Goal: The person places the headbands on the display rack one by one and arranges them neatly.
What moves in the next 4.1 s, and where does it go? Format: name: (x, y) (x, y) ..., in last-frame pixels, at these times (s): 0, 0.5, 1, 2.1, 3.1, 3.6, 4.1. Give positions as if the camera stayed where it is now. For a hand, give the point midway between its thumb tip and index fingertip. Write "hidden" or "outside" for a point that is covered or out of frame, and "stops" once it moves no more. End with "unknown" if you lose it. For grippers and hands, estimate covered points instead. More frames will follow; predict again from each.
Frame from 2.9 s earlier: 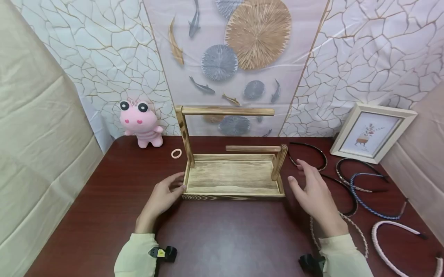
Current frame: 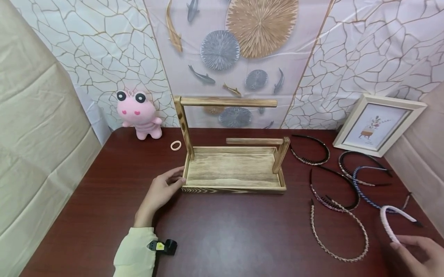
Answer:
pink headband: (393, 217) (406, 207) (397, 189) (340, 117) (276, 99) (243, 98) (215, 101)

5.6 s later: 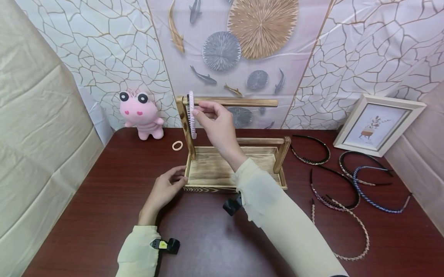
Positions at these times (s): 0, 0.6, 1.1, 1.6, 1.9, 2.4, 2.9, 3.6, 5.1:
beige braided headband: (357, 258) (357, 258) (357, 258) (357, 258) (357, 258) (362, 252) (365, 253) (371, 248) hidden
right hand: (201, 108) (285, 132) (340, 184) (364, 213) (365, 220) (367, 229) (369, 229) (371, 220) (346, 193)

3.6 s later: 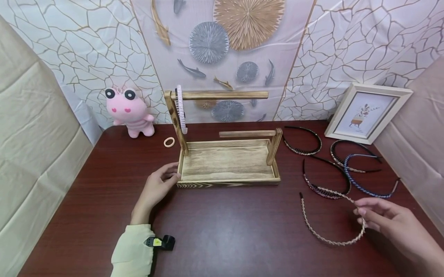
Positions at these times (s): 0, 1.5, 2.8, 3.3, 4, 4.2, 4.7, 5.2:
beige braided headband: (357, 239) (338, 205) (325, 179) (322, 168) (321, 148) (320, 140) (316, 107) (293, 88)
right hand: (361, 207) (337, 183) (327, 168) (325, 164) (323, 149) (322, 142) (317, 107) (295, 88)

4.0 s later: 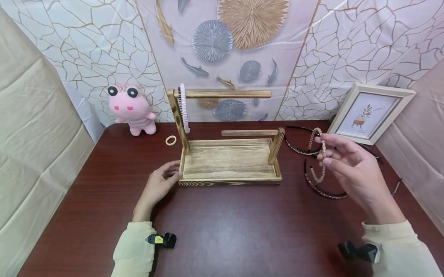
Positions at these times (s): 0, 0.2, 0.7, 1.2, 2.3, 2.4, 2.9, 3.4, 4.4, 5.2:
beige braided headband: (324, 148) (323, 140) (320, 107) (297, 87) (217, 93) (210, 96) (195, 100) (195, 100) (197, 105) (197, 105)
right hand: (326, 149) (325, 141) (320, 107) (299, 87) (220, 96) (214, 98) (198, 100) (198, 101) (205, 105) (275, 118)

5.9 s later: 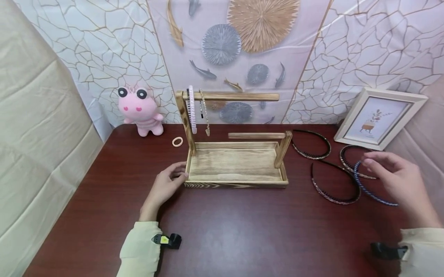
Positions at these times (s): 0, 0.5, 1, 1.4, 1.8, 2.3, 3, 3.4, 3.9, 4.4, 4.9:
blue headband: (357, 181) (357, 181) (357, 181) (359, 181) (366, 178) (385, 169) (368, 148) (352, 130) (332, 114) (311, 98) (281, 94)
right hand: (364, 159) (374, 180) (374, 190) (377, 193) (381, 188) (391, 174) (371, 152) (356, 135) (335, 119) (315, 105) (286, 99)

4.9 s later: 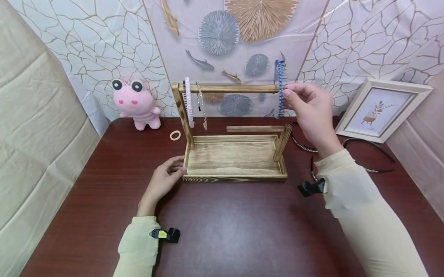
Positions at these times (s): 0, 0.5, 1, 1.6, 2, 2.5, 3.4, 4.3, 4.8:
blue headband: (281, 86) (238, 96) (216, 97) (213, 98) (207, 98) stops
black headband with gold beads: (347, 143) (347, 143) (347, 143) (347, 143) (347, 143) (347, 143) (347, 143) (347, 143) (342, 156)
right hand: (286, 91) (246, 99) (224, 101) (220, 102) (220, 103) (227, 106) (320, 125) (352, 155) (352, 158)

